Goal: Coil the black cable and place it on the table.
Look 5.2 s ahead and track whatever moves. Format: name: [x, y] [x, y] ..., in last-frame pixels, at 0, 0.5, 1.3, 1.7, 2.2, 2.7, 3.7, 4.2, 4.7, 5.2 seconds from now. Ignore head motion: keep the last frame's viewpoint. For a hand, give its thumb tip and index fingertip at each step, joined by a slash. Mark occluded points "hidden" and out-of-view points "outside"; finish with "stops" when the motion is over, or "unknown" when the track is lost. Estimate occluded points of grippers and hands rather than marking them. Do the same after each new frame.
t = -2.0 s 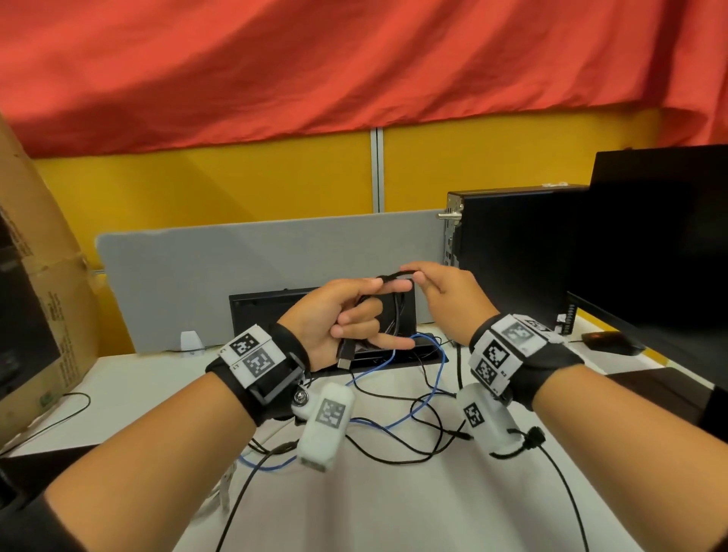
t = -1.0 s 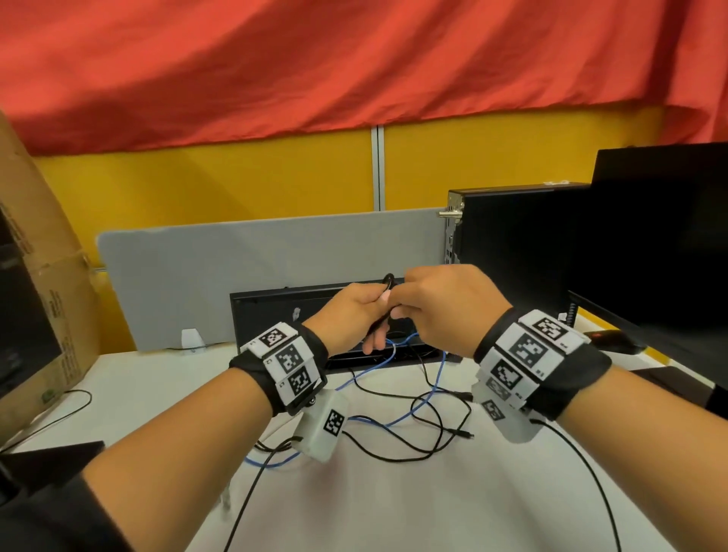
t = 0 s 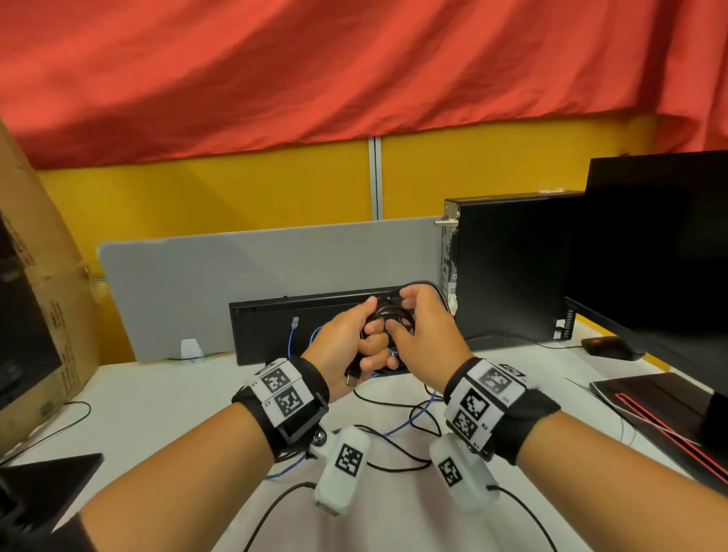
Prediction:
black HDMI cable: [390, 319] [392, 319] [383, 366] [397, 348] [395, 343] [378, 351] [404, 361] [395, 369] [389, 363] [379, 360]
left hand: [372, 299]/[370, 331] [378, 303]/[385, 322] [378, 310]/[376, 330] [396, 299]/[396, 327] [395, 308]/[389, 329] [371, 313]/[364, 333] [398, 323]/[399, 345] [387, 340]/[396, 355] [382, 336]/[387, 348] [366, 340]/[370, 353]
right hand: [391, 320]/[396, 297] [401, 313]/[405, 310] [383, 332]/[377, 320] [398, 287]/[393, 315] [406, 286]/[398, 294] [414, 306]/[408, 293] [408, 349]/[403, 344] [393, 371]/[383, 362] [416, 375]/[418, 382] [420, 362]/[410, 360]

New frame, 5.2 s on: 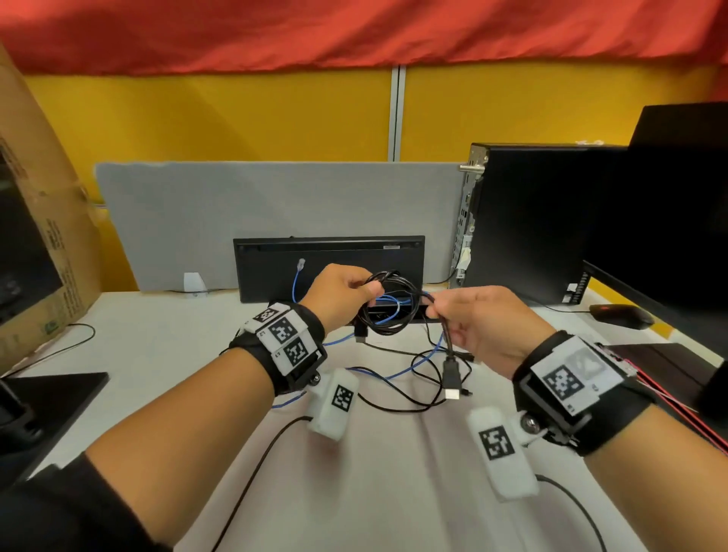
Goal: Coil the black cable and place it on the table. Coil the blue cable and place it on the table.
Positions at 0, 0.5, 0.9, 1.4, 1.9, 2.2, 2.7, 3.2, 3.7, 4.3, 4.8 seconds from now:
black HDMI cable: [390, 303] [411, 289] [414, 281] [416, 291] [412, 290] [389, 295] [328, 316] [216, 367] [206, 426] [199, 428] [199, 428]
blue network cable: [407, 366] [407, 366] [407, 366] [407, 366] [407, 366] [407, 366] [407, 366] [407, 366] [314, 350] [315, 316] [377, 243]
left hand: [377, 282]/[380, 296] [390, 283]/[400, 291] [399, 283]/[407, 286] [395, 288]/[399, 293] [390, 286]/[397, 291] [368, 290]/[372, 296] [314, 303]/[318, 313] [214, 351]/[212, 350] [212, 407]/[192, 406] [328, 296]/[322, 312] [347, 218]/[341, 238]
right hand: [434, 308]/[424, 305] [439, 289]/[429, 292] [417, 275]/[421, 279] [428, 282]/[417, 281] [434, 275]/[422, 275] [391, 313]/[393, 285] [341, 327]/[338, 310] [287, 377]/[291, 358] [341, 376]/[338, 378] [339, 304]/[336, 312] [409, 266]/[413, 276]

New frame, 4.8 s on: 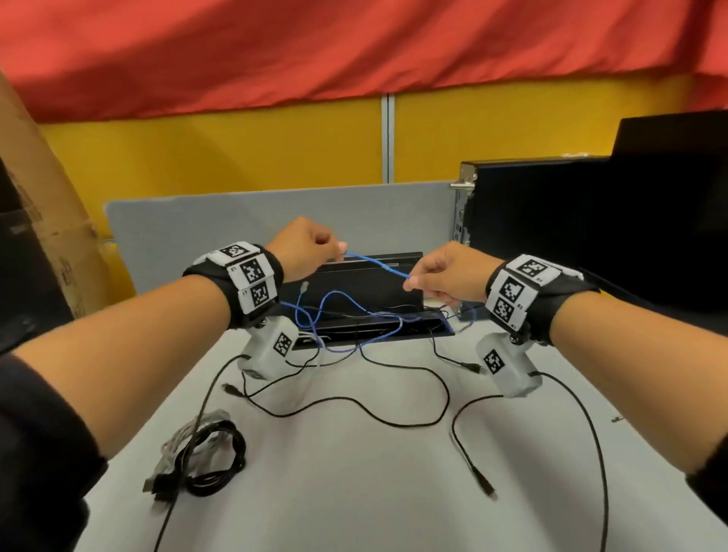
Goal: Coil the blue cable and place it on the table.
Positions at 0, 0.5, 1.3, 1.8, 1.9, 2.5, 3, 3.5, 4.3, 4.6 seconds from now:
blue network cable: [373, 264] [378, 277] [391, 205] [419, 235] [421, 235] [424, 242] [401, 317] [402, 252] [416, 274] [384, 292]
left hand: [345, 241]/[340, 261] [297, 234]/[295, 252] [390, 196]/[384, 218] [348, 233]/[339, 255] [335, 233]/[327, 253] [311, 227]/[307, 244] [398, 234]/[387, 255] [357, 252]/[352, 272] [386, 273]/[412, 243] [368, 262]/[370, 238]
right hand: [407, 283]/[411, 293] [454, 312]/[459, 320] [395, 199]/[398, 219] [498, 222]/[504, 245] [516, 224]/[521, 244] [544, 259]/[538, 272] [395, 237]/[392, 226] [452, 240]/[458, 259] [433, 309]/[438, 331] [396, 322]/[409, 351]

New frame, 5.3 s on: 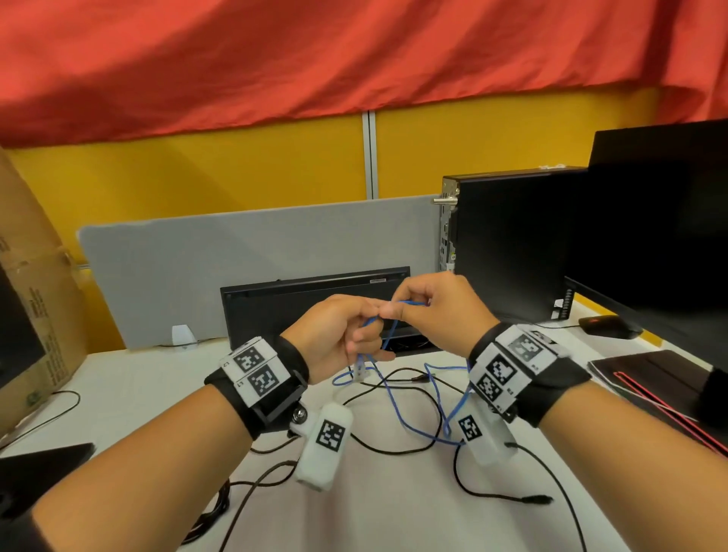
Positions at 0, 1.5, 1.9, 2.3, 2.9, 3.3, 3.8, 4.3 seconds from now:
blue network cable: [387, 330] [362, 319] [376, 317] [361, 311] [358, 321] [367, 328] [357, 305] [346, 287]
left hand: [376, 317]/[406, 321] [364, 311]/[393, 308] [374, 297]/[400, 308] [360, 282]/[376, 275] [368, 308]/[387, 305] [380, 323]/[404, 327] [347, 262]/[371, 264] [340, 252]/[355, 250]
right hand: [380, 306]/[394, 315] [382, 292]/[382, 295] [393, 294]/[374, 301] [386, 351]/[372, 356] [379, 312]/[373, 318] [399, 293]/[401, 298] [382, 346]/[376, 362] [379, 322]/[365, 332]

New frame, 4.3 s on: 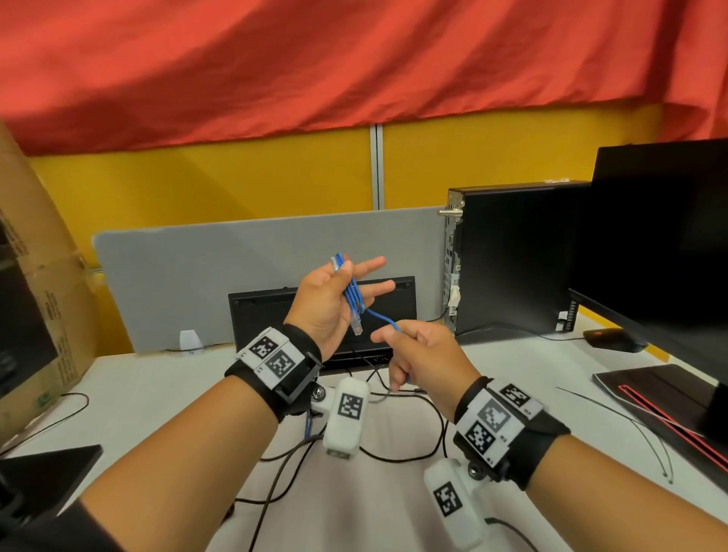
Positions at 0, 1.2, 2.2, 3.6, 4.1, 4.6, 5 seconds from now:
blue network cable: [354, 296] [389, 315] [362, 276] [367, 335] [345, 326] [267, 261] [331, 317]
thin black cable: [389, 460] [389, 460] [389, 460] [405, 459] [389, 456] [363, 447] [366, 452]
left hand: [348, 262]/[363, 260] [392, 298]/[415, 304] [341, 245]/[367, 248] [375, 315]/[362, 339] [328, 286]/[328, 311] [231, 233]/[232, 255] [311, 276]/[311, 302]
right hand: [385, 330]/[371, 340] [414, 273]/[408, 286] [412, 328]/[409, 341] [423, 309]/[403, 285] [415, 340]/[413, 342] [444, 377]/[442, 378] [434, 348]/[427, 358]

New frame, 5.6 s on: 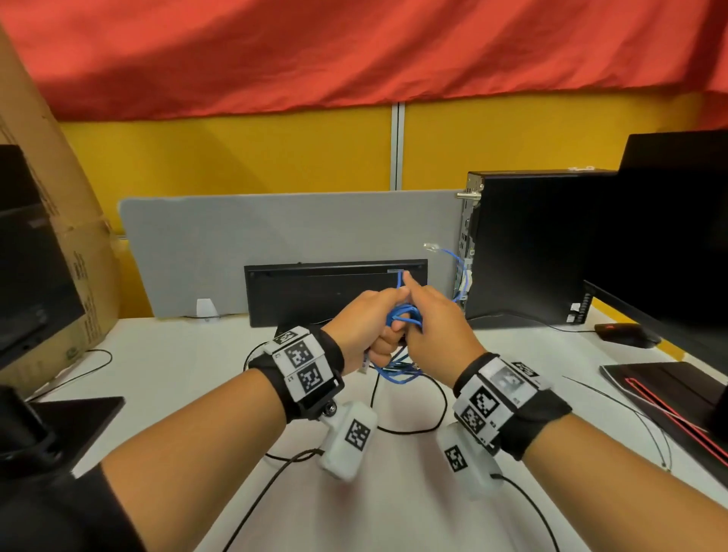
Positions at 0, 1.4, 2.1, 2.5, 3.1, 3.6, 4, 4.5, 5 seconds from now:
blue network cable: [402, 336] [406, 364] [382, 357] [371, 346] [394, 331] [399, 335] [418, 344] [430, 339] [431, 344]
left hand: [405, 288]/[395, 325] [401, 306]/[409, 335] [377, 317]/[379, 341] [365, 307]/[359, 332] [377, 293]/[378, 313] [384, 292]/[381, 319] [404, 298]/[399, 323] [409, 294]/[416, 323] [420, 299]/[431, 323]
right hand: [407, 323]/[396, 275] [419, 304]/[401, 318] [462, 300]/[445, 301] [453, 306]/[436, 284] [453, 317]/[442, 319] [448, 323]/[457, 265] [449, 324]/[439, 321] [426, 327]/[423, 306] [428, 325]/[427, 297]

